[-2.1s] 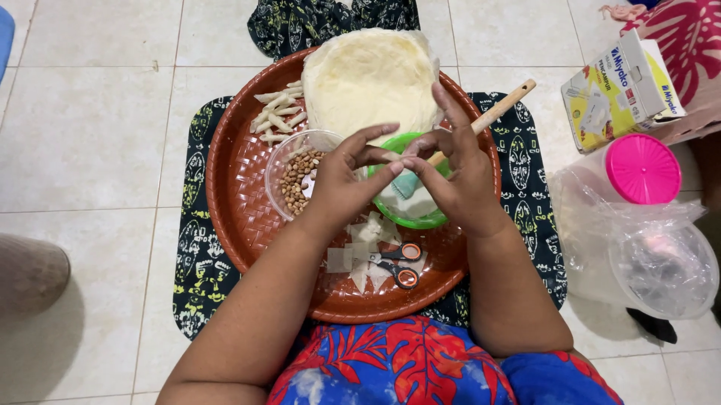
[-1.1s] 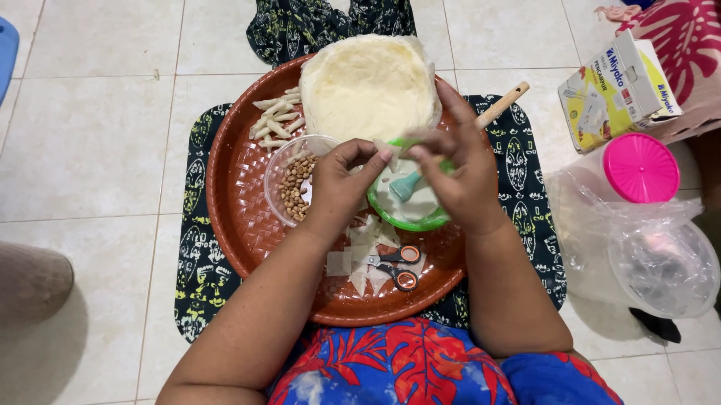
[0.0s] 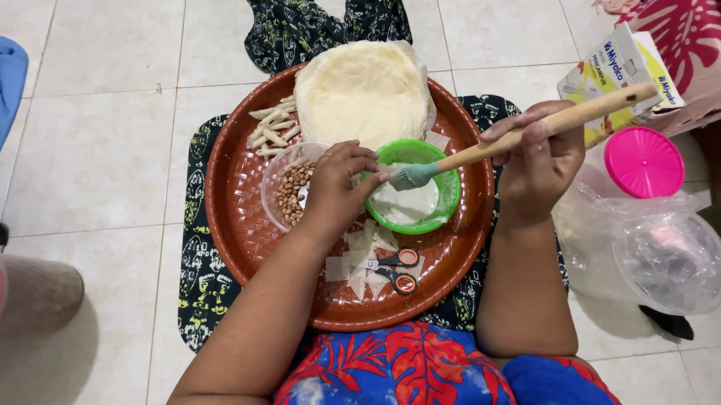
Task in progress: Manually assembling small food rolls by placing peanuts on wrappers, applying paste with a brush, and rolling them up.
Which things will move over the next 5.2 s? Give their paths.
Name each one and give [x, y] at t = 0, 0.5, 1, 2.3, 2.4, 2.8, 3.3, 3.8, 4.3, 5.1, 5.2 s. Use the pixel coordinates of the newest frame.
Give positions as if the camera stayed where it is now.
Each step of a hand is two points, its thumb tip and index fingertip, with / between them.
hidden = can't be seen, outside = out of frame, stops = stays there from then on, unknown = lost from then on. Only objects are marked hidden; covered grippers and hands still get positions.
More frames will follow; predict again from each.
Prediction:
wooden-handled brush with teal silicone head: [513, 139] [522, 138] [509, 140] [443, 134] stops
small pastry wrapper roll: [385, 171] [387, 171] [388, 173] [386, 169] [385, 168] [382, 166] [377, 167] [376, 170] [373, 170] [368, 178] [369, 176]
left hand: [387, 177]/[378, 174] [385, 181]/[377, 178] [388, 186]/[380, 181] [385, 173]/[376, 175] [385, 173]/[376, 173] [387, 173]/[376, 173] [391, 182]/[377, 175] [396, 187]/[374, 174] [395, 186]/[367, 168] [403, 191]/[362, 146] [401, 187]/[360, 144]
right hand: [542, 124]/[526, 124] [545, 124]/[543, 120] [530, 128]/[518, 127] [400, 168]/[397, 161] [397, 170]/[395, 164] [393, 173]/[395, 170] [389, 176]/[389, 172] [390, 179]/[381, 173] [398, 184]/[375, 170] [390, 191]/[367, 176] [389, 190]/[369, 175]

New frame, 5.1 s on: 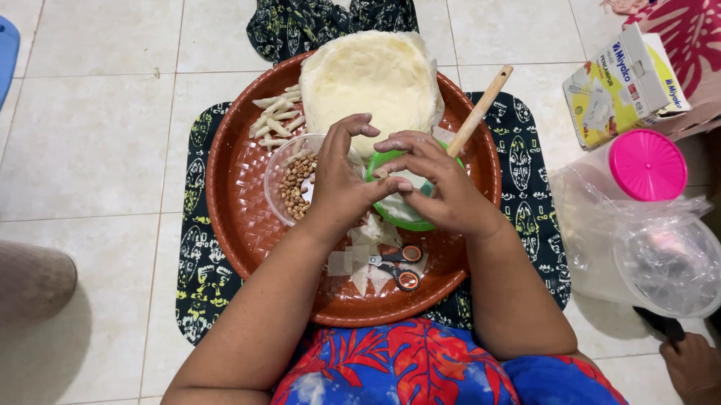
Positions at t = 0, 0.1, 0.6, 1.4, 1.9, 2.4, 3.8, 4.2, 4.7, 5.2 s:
small pastry wrapper roll: [381, 172] [381, 170] [381, 167] [371, 154] [372, 152] [269, 87] [270, 102] stops
left hand: [413, 187]/[373, 139] [412, 183]/[372, 137] [409, 181]/[370, 137] [395, 168]/[374, 161] [383, 159]/[380, 152] [275, 101]/[264, 90] [359, 244]/[377, 220] [355, 255]/[375, 228] [349, 268]/[349, 257] [332, 281]/[334, 274]
right hand: [400, 187]/[377, 171] [399, 185]/[379, 169] [396, 183]/[378, 166] [403, 178]/[383, 155] [443, 136]/[434, 122] [448, 136]/[439, 125] [446, 131]/[442, 114] [445, 132]/[440, 116] [388, 167]/[375, 156] [320, 180]/[312, 182]

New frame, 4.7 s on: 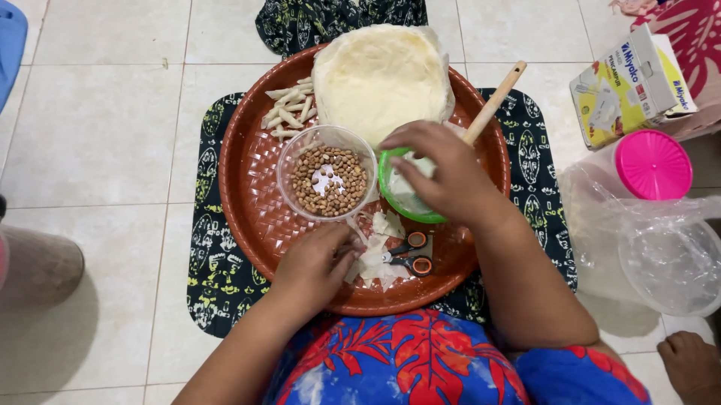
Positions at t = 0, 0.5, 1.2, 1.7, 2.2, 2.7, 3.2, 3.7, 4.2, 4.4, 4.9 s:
small pastry wrapper roll: [356, 254] [346, 267] [348, 270] [364, 156] [397, 140] [392, 137] [396, 138] [396, 139] [395, 138] [396, 140] [399, 149]
left hand: [355, 259]/[355, 248] [338, 272]/[339, 265] [343, 269]/[347, 262] [359, 147]/[349, 124] [382, 141]/[385, 124] [383, 144]/[386, 134] [385, 144]/[394, 138] [383, 146]/[393, 140] [380, 146]/[390, 139] [384, 147]/[393, 141] [388, 166]/[391, 144]
right hand: [397, 158]/[384, 147] [327, 172]/[319, 174] [315, 168]/[317, 174] [402, 166]/[398, 156] [416, 153]/[414, 140] [400, 149]/[402, 146] [401, 143]/[396, 144] [400, 145]/[399, 148] [395, 154]/[396, 148] [399, 150]/[399, 149] [400, 166]/[406, 161]

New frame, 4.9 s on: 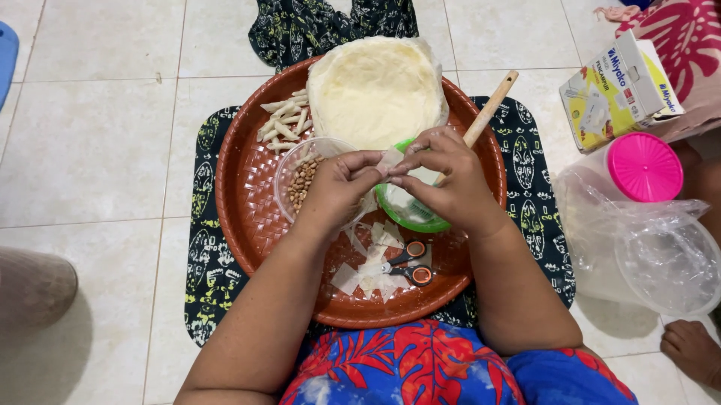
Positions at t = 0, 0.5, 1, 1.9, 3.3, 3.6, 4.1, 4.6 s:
left hand: [380, 177]/[383, 156] [387, 179]/[382, 155] [383, 179]/[381, 152] [376, 166]/[381, 143] [394, 177]/[377, 113] [394, 174]/[381, 119] [391, 186]/[391, 125] [389, 181]/[388, 122]
right hand: [392, 178]/[397, 172] [392, 177]/[396, 171] [390, 167]/[395, 169] [393, 158]/[394, 161] [398, 163]/[390, 157] [408, 171]/[390, 161] [400, 172]/[396, 161] [396, 172]/[397, 168]

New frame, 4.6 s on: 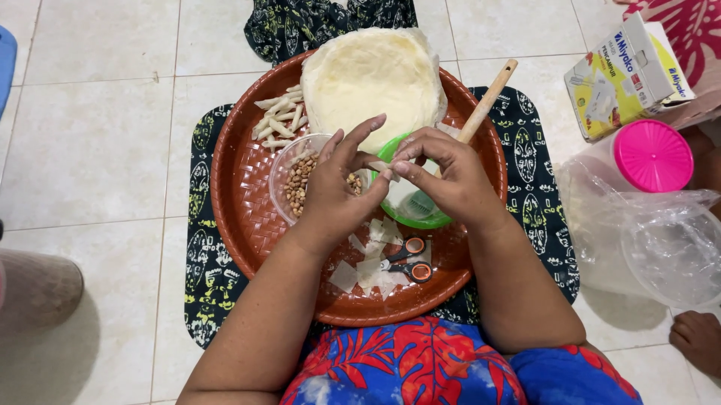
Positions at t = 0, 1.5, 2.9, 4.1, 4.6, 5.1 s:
wooden-handled brush with teal silicone head: [466, 132] [466, 132] [531, 134] [543, 139] [540, 143] [559, 141]
small pastry wrapper roll: [384, 168] [392, 136] [397, 164] [403, 171] stops
left hand: [385, 178]/[382, 118] [403, 142]/[388, 148] [394, 174]/[388, 163] [402, 190]/[396, 177] stops
right hand: [392, 168]/[393, 164] [402, 142]/[400, 138] [552, 109]/[559, 103] [556, 125]/[570, 116] [552, 128]/[566, 119] [578, 127]/[589, 117]

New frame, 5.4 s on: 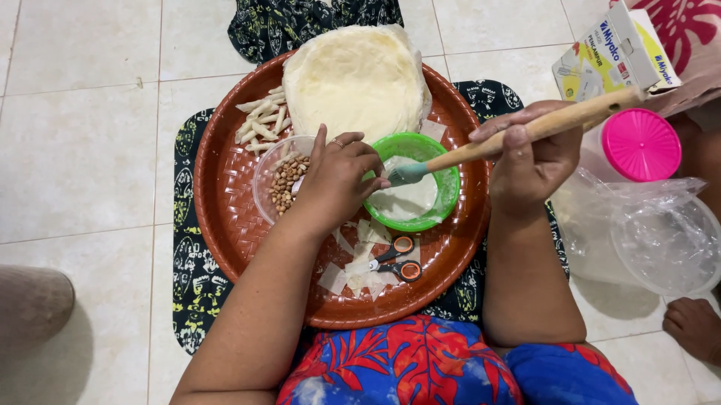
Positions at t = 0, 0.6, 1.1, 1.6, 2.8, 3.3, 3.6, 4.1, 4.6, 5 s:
wooden-handled brush with teal silicone head: [509, 141] [455, 128] [450, 130] [451, 124] stops
small pastry wrapper roll: [388, 171] [385, 159] [385, 159] [384, 157] [383, 155] [381, 155] [379, 155] [379, 158] [381, 164] [381, 154]
left hand: [386, 185]/[376, 177] [385, 167]/[378, 161] [384, 168]/[378, 160] [385, 166]/[377, 161] [387, 163]/[377, 157] [389, 167]/[378, 158] [394, 170]/[378, 159] [396, 176]/[376, 158] [398, 187]/[371, 159] [400, 173]/[371, 158]
right hand: [521, 121]/[520, 120] [459, 98]/[468, 82] [476, 100]/[508, 64] [402, 149]/[396, 146] [391, 162]/[391, 159] [392, 163]/[392, 160] [391, 164]/[390, 161] [388, 168]/[384, 163] [390, 177]/[388, 175] [390, 166]/[387, 163]

